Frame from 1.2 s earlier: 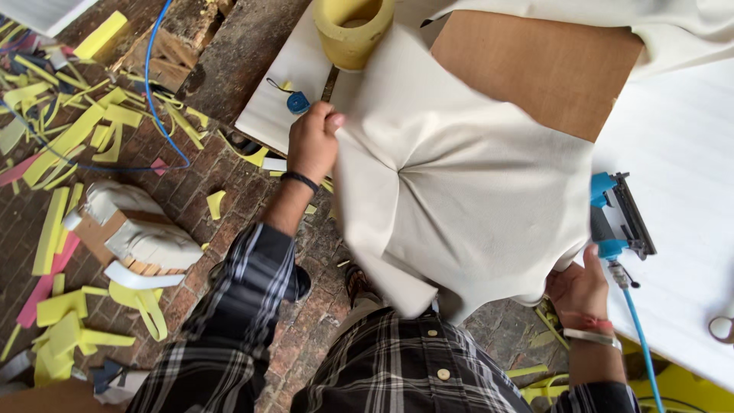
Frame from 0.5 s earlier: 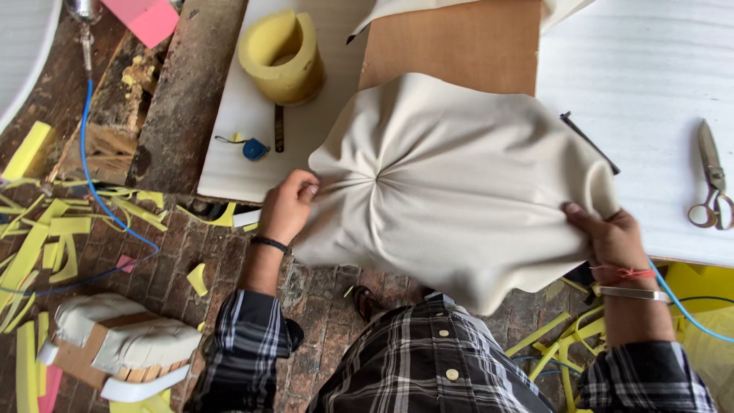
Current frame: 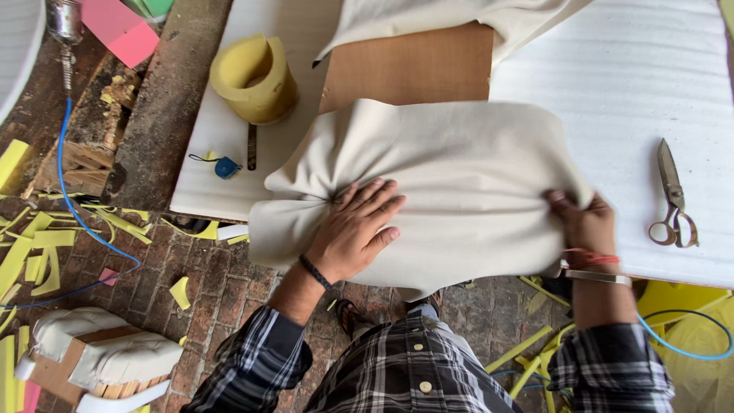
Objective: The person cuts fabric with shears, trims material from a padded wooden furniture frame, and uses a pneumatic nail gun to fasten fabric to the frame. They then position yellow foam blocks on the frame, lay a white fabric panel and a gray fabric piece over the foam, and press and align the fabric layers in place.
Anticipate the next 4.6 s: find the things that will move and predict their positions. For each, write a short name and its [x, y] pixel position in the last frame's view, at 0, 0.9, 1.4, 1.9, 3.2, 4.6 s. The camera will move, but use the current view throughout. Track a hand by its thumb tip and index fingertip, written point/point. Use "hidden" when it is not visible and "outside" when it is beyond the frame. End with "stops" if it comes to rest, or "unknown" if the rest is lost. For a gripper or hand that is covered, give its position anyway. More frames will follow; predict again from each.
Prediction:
off-white tufted fabric panel: [419, 193] [383, 197] [377, 185] [379, 195] [373, 192] [395, 185]
left hand: [402, 235]/[402, 200] [429, 289]/[420, 288] [422, 252]/[421, 220] [328, 138]/[321, 115] [294, 107]/[298, 111] [425, 223]/[430, 217]
right hand: [551, 190]/[557, 181] [466, 118]/[476, 116] [457, 117]/[464, 85] [384, 193]/[381, 140] [327, 163]/[347, 138] [439, 225]/[433, 230]

